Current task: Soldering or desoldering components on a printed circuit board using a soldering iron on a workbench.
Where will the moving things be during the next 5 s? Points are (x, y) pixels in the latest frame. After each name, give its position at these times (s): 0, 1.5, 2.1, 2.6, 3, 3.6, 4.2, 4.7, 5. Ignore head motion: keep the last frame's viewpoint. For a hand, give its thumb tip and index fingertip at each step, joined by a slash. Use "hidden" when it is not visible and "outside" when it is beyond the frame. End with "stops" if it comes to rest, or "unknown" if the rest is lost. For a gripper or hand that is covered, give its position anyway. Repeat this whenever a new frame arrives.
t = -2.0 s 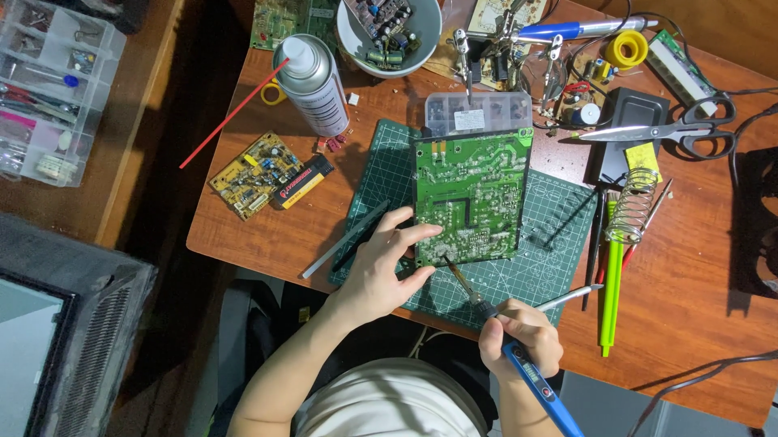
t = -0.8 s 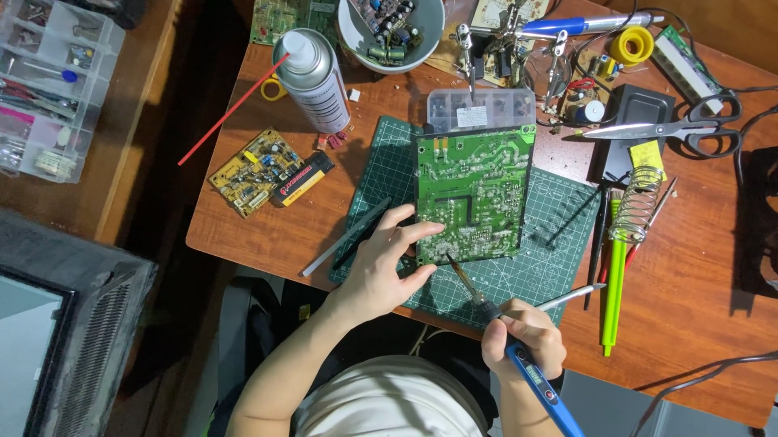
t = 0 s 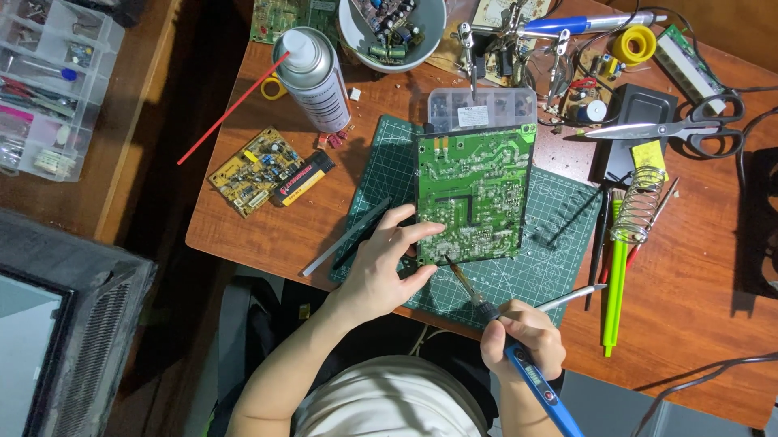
blue soldering iron: (514, 348) (515, 349) (515, 349) (516, 350) (517, 349) (517, 349) (530, 332) (515, 342) (507, 343)
right hand: (497, 323)/(508, 335) (500, 323)/(510, 335) (500, 325)/(511, 336) (503, 323)/(512, 334) (502, 326)/(511, 335) (501, 325)/(507, 326) (518, 308)/(525, 306) (495, 323)/(505, 316) (486, 323)/(496, 318)

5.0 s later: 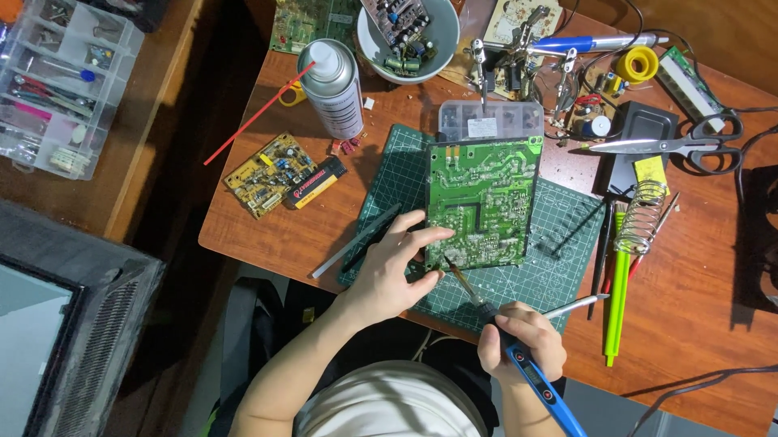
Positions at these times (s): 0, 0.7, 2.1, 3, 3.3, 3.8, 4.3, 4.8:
right hand: (492, 328)/(503, 323) (490, 332)/(499, 324) (496, 335)/(504, 329) (489, 330)/(498, 327) (484, 328)/(491, 326) (486, 330)/(495, 326) (493, 333)/(500, 327) (509, 336)/(515, 331)

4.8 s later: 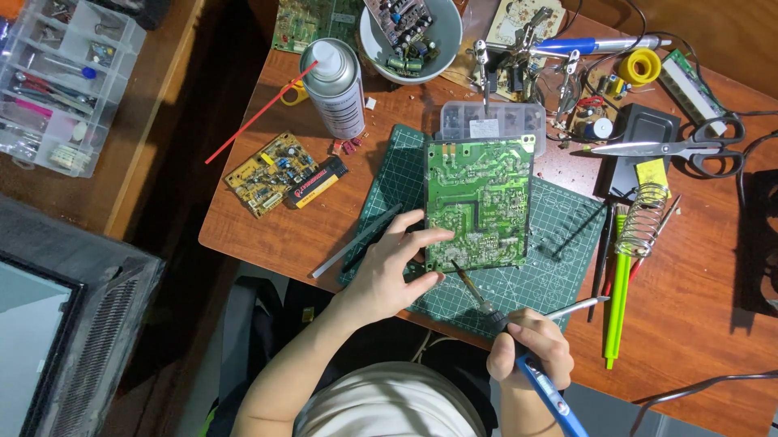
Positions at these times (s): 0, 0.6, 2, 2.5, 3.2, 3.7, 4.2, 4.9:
right hand: (509, 338)/(516, 333) (496, 334)/(501, 331) (500, 337)/(507, 334) (505, 333)/(509, 334) (498, 332)/(501, 337) (524, 329)/(527, 332) (515, 327)/(524, 329) (495, 333)/(507, 337)

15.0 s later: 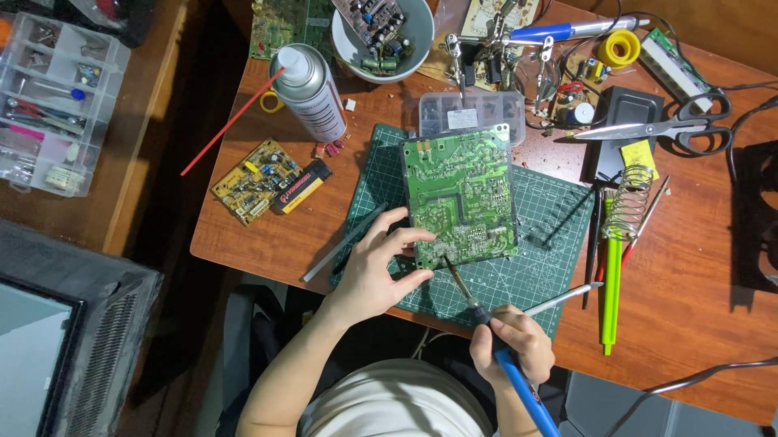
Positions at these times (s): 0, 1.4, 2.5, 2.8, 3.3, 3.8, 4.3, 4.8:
left hand: (429, 272)/(430, 241) (428, 273)/(429, 242) (428, 272)/(430, 243) (428, 273)/(431, 244) (429, 271)/(431, 244) (428, 271)/(431, 243) (429, 272)/(430, 242) (431, 273)/(429, 223)

